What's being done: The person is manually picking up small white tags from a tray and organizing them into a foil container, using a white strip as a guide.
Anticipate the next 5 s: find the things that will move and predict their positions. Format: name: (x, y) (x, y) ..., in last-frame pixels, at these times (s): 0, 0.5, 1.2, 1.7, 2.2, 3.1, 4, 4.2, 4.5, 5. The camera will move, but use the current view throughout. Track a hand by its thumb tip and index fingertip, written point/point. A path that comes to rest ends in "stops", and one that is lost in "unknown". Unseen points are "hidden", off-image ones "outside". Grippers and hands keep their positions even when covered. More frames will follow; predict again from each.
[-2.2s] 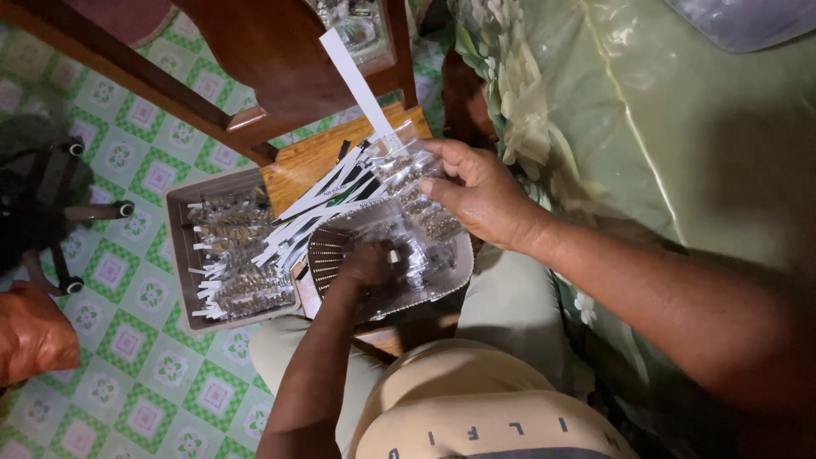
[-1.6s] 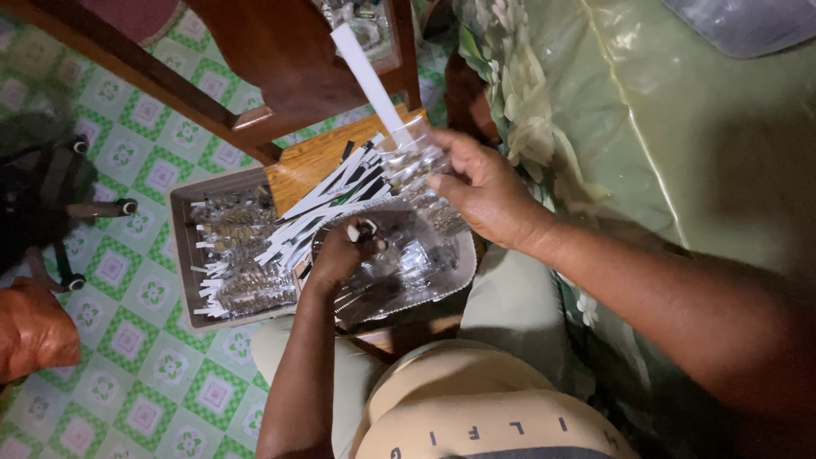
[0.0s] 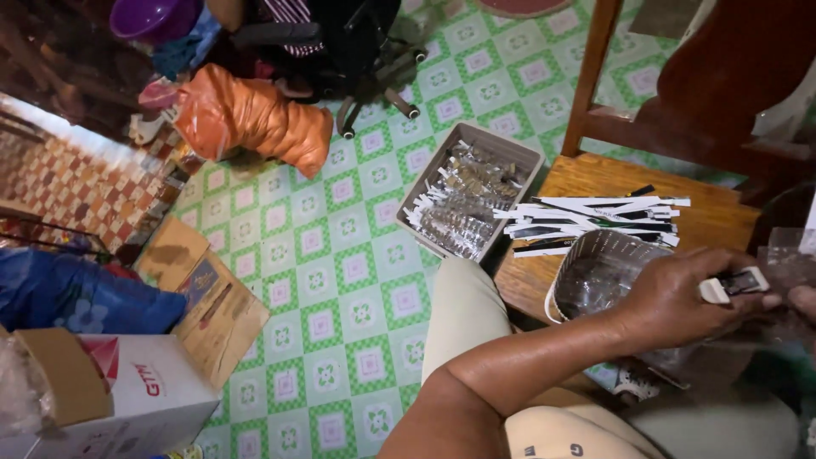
white card strip with clear sachets: hidden hidden (751, 278) (760, 275) (791, 265) outside (806, 270) (797, 272) (791, 266) (778, 267)
small white stapler: (733, 284) (728, 292) (690, 272) (679, 260) (691, 274) (717, 312) (724, 266) (722, 269) (714, 213) (712, 214)
small clear filled sachet: hidden hidden hidden (739, 280) (743, 270) (794, 277) (800, 275) (794, 277) (765, 270) (768, 271)
left hand: (764, 302)/(755, 266) (734, 309)/(749, 274) (696, 291)/(704, 256) (731, 290)/(731, 256) (738, 286)/(738, 242) (737, 313)/(768, 241) (774, 292)/(773, 278) (767, 295)/(766, 282) (780, 241)/(775, 231) (781, 238)/(772, 221)

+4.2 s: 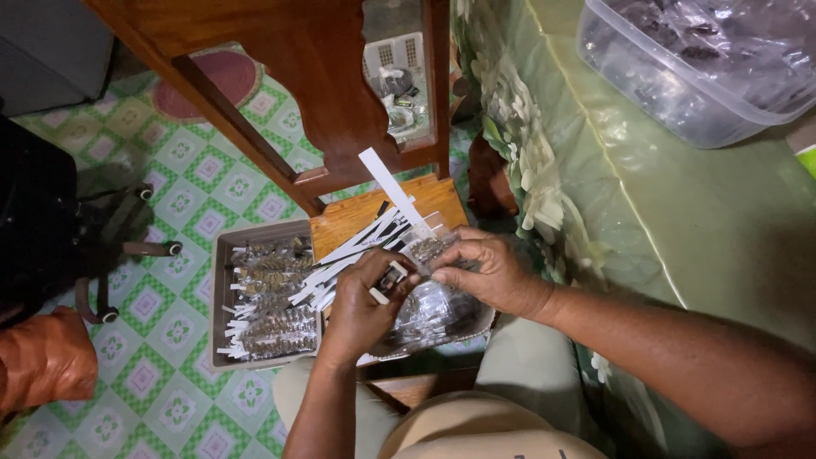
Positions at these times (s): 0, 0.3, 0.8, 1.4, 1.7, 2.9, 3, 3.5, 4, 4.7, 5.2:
white card strip with clear sachets: (430, 247) (420, 249) (421, 250) (419, 252) (424, 252) (437, 255) (437, 255) (431, 258) (424, 273) stops
small white stapler: (388, 280) (349, 252) (360, 245) (359, 248) (368, 254) (353, 270) (349, 271) (379, 261) (391, 275) (402, 267) (413, 269)
small clear filled sachet: (427, 254) (411, 261) (418, 256) (418, 251) (423, 247) (430, 252) (430, 253) (423, 257) hidden hidden hidden
left hand: (420, 279)/(414, 271) (394, 245)/(390, 238) (403, 236)/(395, 225) (396, 230)/(389, 228) (408, 235)/(399, 231) (350, 245)/(367, 230) (340, 242)/(355, 242) (403, 286)/(381, 246) (414, 294)/(393, 251) (420, 285)/(400, 267) (430, 285)/(411, 271)
right hand: (433, 276)/(435, 266) (436, 282)/(435, 274) (438, 280)/(434, 278) (433, 291)/(442, 272) (441, 259)/(438, 230) (444, 251)/(448, 248) (443, 252)/(445, 249) (443, 256)/(446, 251) (437, 270)/(435, 269) (435, 274)/(433, 270) (434, 280)/(422, 252)

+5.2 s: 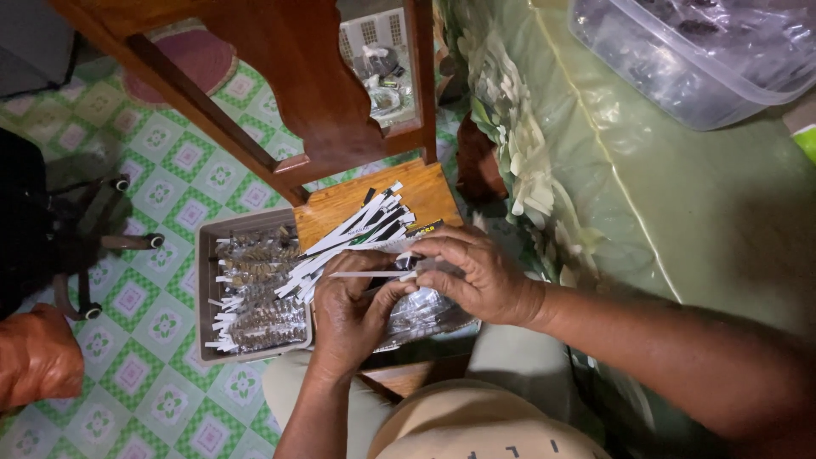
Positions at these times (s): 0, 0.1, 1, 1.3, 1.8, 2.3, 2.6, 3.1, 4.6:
white card strip with clear sachets: (411, 273) (411, 273) (422, 242) (430, 224) (456, 221) (468, 232) (465, 244) (429, 283) (395, 270)
small white stapler: (398, 265) (398, 265) (355, 241) (364, 260) (417, 299) (420, 328) (416, 337) (389, 342) (349, 311)
left hand: (416, 282)/(396, 268) (422, 284)/(401, 268) (370, 254)/(358, 242) (384, 271)/(379, 257) (453, 311)/(439, 281) (457, 338)/(445, 302) (456, 351)/(441, 310) (425, 331)/(415, 325) (381, 312)/(383, 289)
right hand: (420, 276)/(407, 247) (422, 276)/(409, 247) (429, 253)/(424, 237) (427, 238)/(424, 225) (450, 191)/(446, 189) (474, 177)/(471, 177) (462, 186)/(463, 186) (443, 260)/(451, 195) (433, 313)/(420, 236)

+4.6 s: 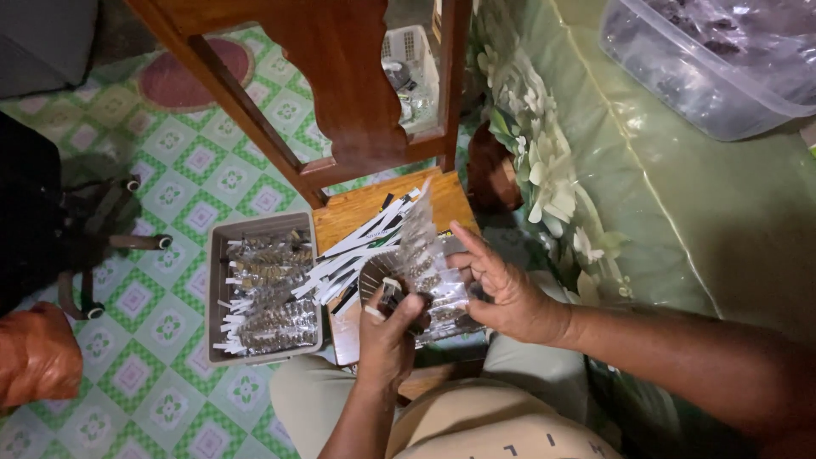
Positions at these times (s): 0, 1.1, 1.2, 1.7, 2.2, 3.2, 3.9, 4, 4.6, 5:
white card strip with clear sachets: (430, 261) (440, 248) (441, 245) (435, 246) (425, 255) (449, 260) (449, 259) (452, 261) (457, 255) (488, 226)
small white stapler: (384, 300) (426, 325) (429, 326) (387, 323) (396, 301) (419, 300) (423, 306) (424, 305) (428, 299) (425, 268)
left hand: (418, 300)/(415, 281) (455, 310)/(446, 312) (457, 312)/(452, 310) (424, 317)/(417, 294) (444, 283)/(427, 289) (465, 293)/(448, 306) (454, 293)/(442, 309) (455, 294)/(443, 305) (459, 284)/(446, 287) (454, 260)/(446, 248)
right hand: (466, 304)/(458, 228) (468, 277)/(462, 216) (468, 278)/(460, 218) (463, 281)/(460, 218) (464, 294)/(461, 227) (466, 285)/(446, 209) (475, 270)/(451, 201) (474, 272)/(467, 194) (480, 250)/(471, 209) (482, 209)/(485, 212)

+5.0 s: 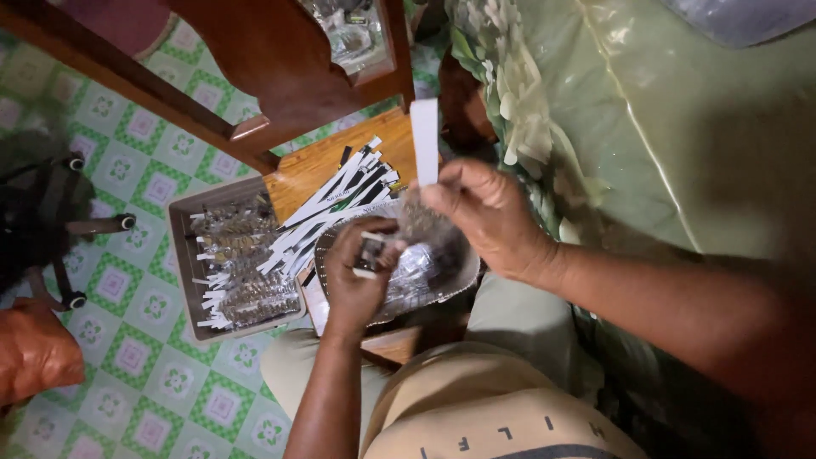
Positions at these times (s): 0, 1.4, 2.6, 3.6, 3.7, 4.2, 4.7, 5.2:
white card strip with clear sachets: (427, 210) (436, 187) (436, 193) (412, 231) (415, 231) (416, 239) (413, 249) (412, 251)
small white stapler: (370, 255) (412, 268) (364, 248) (361, 251) (353, 259) (311, 261) (348, 241) (349, 245)
left hand: (403, 242)/(393, 228) (411, 279)/(401, 265) (390, 258)/(379, 244) (402, 261)/(380, 235) (398, 258)/(378, 234) (358, 247)/(335, 229) (395, 240)/(367, 223) (393, 241)/(365, 223)
right hand: (416, 190)/(421, 193) (429, 166)/(428, 166) (432, 177)/(425, 123) (415, 242)/(412, 243) (413, 238)/(412, 236) (433, 228)/(392, 203) (436, 234)/(383, 197) (442, 235)/(385, 195)

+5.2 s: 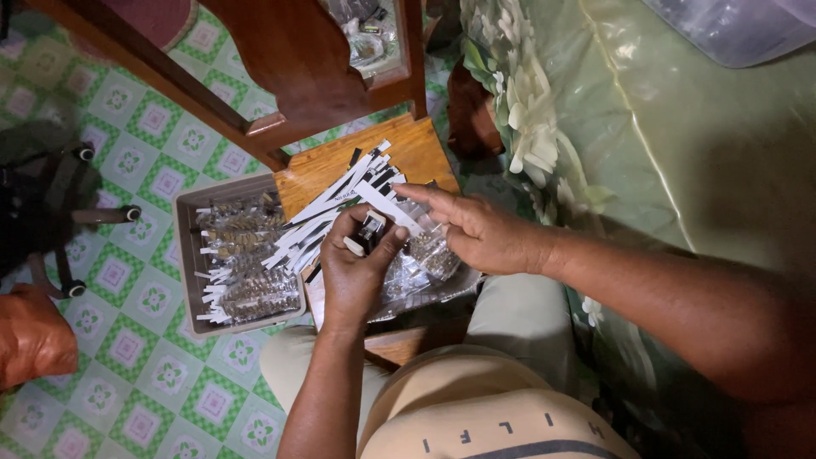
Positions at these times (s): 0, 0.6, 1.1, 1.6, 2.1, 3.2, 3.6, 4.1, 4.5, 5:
white card strip with clear sachets: (425, 242) (425, 242) (420, 235) (418, 233) (416, 234) (409, 243) (401, 252) (401, 258) (402, 262) (411, 227)
small white stapler: (365, 233) (361, 233) (365, 235) (367, 242) (366, 245) (366, 254) (384, 245) (390, 249) (396, 252) (370, 244)
left hand: (406, 231)/(381, 214) (404, 225)/(380, 215) (401, 223)/(380, 216) (403, 228)/(379, 219) (405, 233)/(381, 220) (410, 263)/(382, 240) (407, 263)/(380, 242) (410, 265)/(389, 247) (414, 271)/(397, 258) (396, 255)/(373, 233)
right hand: (453, 229)/(401, 187) (438, 225)/(401, 178) (421, 237)/(417, 222) (426, 232)/(422, 220) (432, 234)/(426, 224) (429, 240)/(423, 230) (423, 246)/(418, 240) (418, 266)/(403, 218) (415, 271)/(404, 240) (423, 232)/(413, 209)

